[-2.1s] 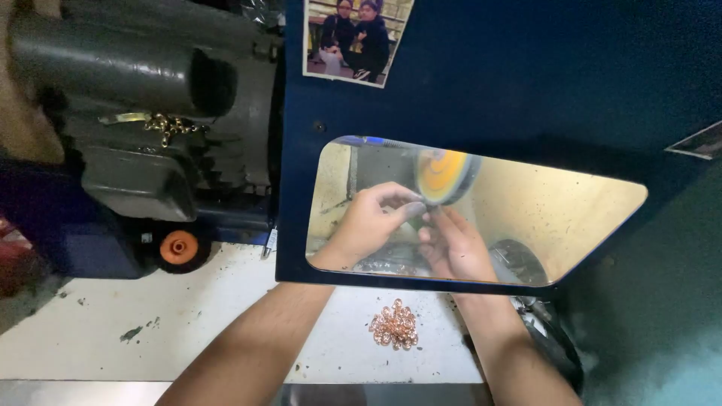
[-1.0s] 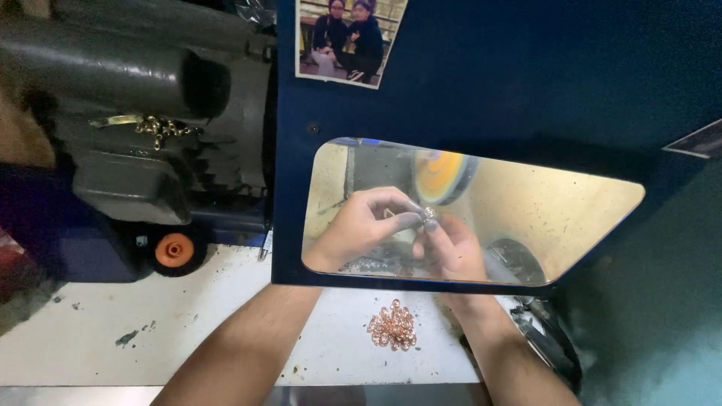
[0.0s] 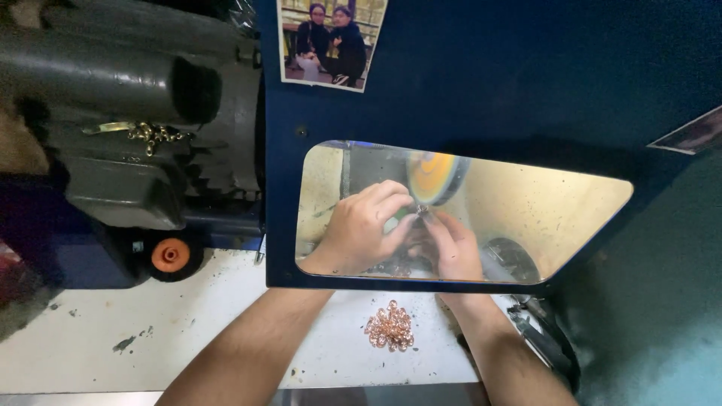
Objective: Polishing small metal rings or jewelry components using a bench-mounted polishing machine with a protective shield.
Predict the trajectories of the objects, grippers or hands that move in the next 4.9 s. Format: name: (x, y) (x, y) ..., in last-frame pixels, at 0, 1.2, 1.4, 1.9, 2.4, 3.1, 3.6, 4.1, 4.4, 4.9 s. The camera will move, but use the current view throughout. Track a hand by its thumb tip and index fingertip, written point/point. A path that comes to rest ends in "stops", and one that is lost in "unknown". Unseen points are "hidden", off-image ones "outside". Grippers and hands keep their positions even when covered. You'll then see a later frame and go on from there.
right hand: (421, 211)/(417, 220) (414, 222)/(408, 219) (411, 219)/(403, 212) (401, 219)/(406, 214) (418, 204)/(420, 211) (423, 208)/(425, 211) (414, 217)/(424, 209) (404, 219)/(401, 212) (405, 226)/(408, 217) (421, 209)/(418, 207)

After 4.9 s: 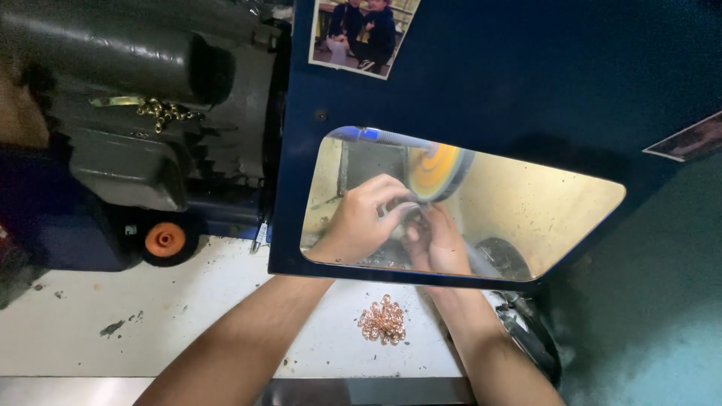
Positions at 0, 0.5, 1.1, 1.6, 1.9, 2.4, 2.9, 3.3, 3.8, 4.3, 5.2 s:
small shiny metal ring: (422, 205) (424, 208) (417, 231) (404, 250) (389, 295) hidden hidden hidden hidden hidden hidden
small shiny metal ring: hidden hidden (411, 215) (393, 199) (396, 199) (418, 228) (423, 223) (415, 223) (402, 229) (406, 230) (409, 219)
left hand: (411, 204)/(416, 197) (411, 205)/(416, 198) (412, 210)/(403, 203) (391, 198)/(389, 202) (394, 196)/(388, 206) (409, 227)/(409, 217) (415, 225)/(423, 214) (405, 231)/(415, 215) (401, 239)/(401, 226) (403, 236)/(396, 229) (394, 220)/(405, 212)
right hand: (420, 205)/(417, 203) (416, 206)/(425, 209) (418, 239)/(414, 228) (411, 258)/(405, 249) (401, 298)/(402, 285) (430, 240)/(431, 233) (422, 231)/(422, 225) (418, 232)/(415, 223) (405, 234)/(406, 228) (404, 235)/(401, 224) (403, 223)/(405, 215)

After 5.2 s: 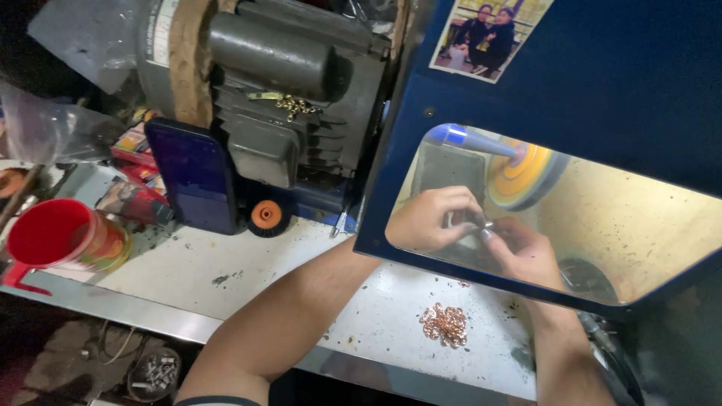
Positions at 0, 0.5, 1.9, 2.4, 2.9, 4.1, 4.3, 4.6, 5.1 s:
small shiny metal ring: (486, 227) (494, 219) (504, 219) (491, 226) (490, 222) (498, 209) (498, 208) (501, 228) (500, 233)
left hand: (471, 225)/(484, 219) (485, 218)/(488, 208) (506, 220)/(506, 217) (488, 220)/(488, 218) (490, 222)/(496, 213) (490, 207)/(497, 201) (490, 206)/(497, 203) (496, 230)/(502, 215) (489, 235)/(504, 224)
right hand: (480, 230)/(481, 223) (492, 217)/(489, 217) (501, 223)/(508, 221) (488, 225)/(494, 208) (477, 226)/(490, 216) (500, 208)/(501, 207) (498, 208)/(498, 208) (494, 232)/(493, 233) (491, 235)/(486, 241)

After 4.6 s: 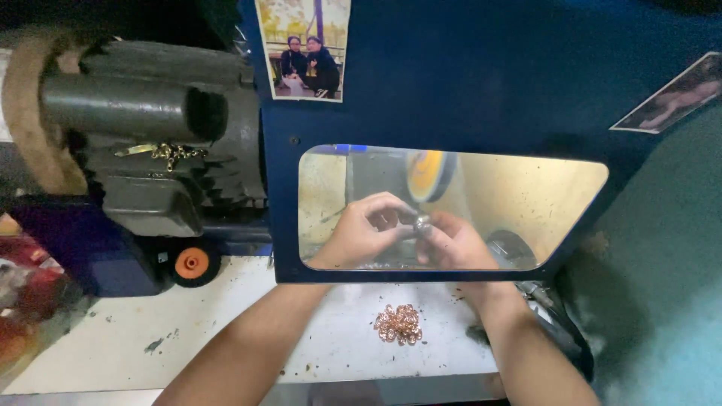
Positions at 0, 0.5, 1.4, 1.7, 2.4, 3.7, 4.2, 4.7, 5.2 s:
small shiny metal ring: (422, 223) (422, 228) (417, 204) (416, 202) (421, 207) (421, 206) (420, 203) (419, 212) (417, 204)
small handful of metal rings: (381, 221) (388, 224) hidden hidden (389, 216) (390, 212) (390, 207) (386, 219) (389, 211)
left hand: (415, 228)/(417, 212) (410, 233)/(421, 221) (413, 201)/(414, 191) (409, 200)/(411, 191) (414, 210)/(417, 202) (414, 211)/(416, 203) (415, 206)/(414, 198) (412, 217)/(415, 213) (412, 206)/(415, 201)
right hand: (419, 227)/(419, 229) (416, 232)/(416, 236) (418, 206)/(411, 204) (414, 204)/(411, 204) (420, 210)/(412, 207) (425, 213)/(418, 210) (421, 207)/(416, 209) (421, 216)/(430, 207) (422, 204)/(414, 208)

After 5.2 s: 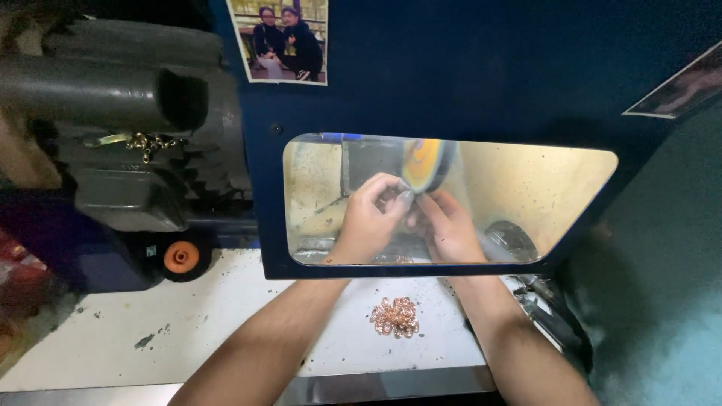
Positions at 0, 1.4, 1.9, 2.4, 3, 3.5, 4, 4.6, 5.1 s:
left hand: (407, 196)/(410, 190) (411, 207)/(414, 201) (419, 199)/(417, 191) (422, 201)/(425, 197) (419, 200)/(423, 192) (415, 198)/(416, 190) (406, 191)/(409, 183) stops
right hand: (418, 193)/(410, 197) (419, 209)/(427, 197) (420, 202)/(421, 198) (424, 198)/(424, 196) (416, 198)/(412, 200) (419, 197)/(414, 207) (411, 198)/(407, 201) (414, 199)/(410, 200) (410, 197)/(404, 198)

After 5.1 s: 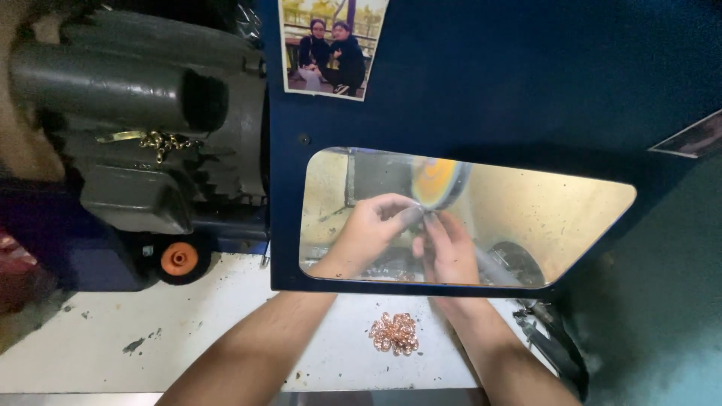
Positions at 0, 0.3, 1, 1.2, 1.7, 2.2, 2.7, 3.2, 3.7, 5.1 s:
small shiny metal ring: (426, 211) (430, 226) (427, 231) (431, 230) (432, 214) (430, 222) (423, 223) (424, 225) (423, 219) (415, 225)
left hand: (418, 209)/(425, 202) (427, 227)/(434, 221) (426, 238)/(434, 225) (423, 232)/(428, 226) (433, 213)/(436, 208) (428, 228)/(430, 225) (418, 229)/(421, 224) (419, 224)/(424, 216) (418, 220)/(421, 211) (413, 232)/(417, 222)
right hand: (421, 213)/(414, 213) (430, 233)/(432, 232) (426, 240)/(426, 236) (426, 241)/(424, 235) (439, 209)/(432, 217) (432, 220)/(428, 229) (421, 229)/(416, 229) (425, 228)/(415, 232) (421, 225)/(415, 228) (414, 229)/(422, 222)

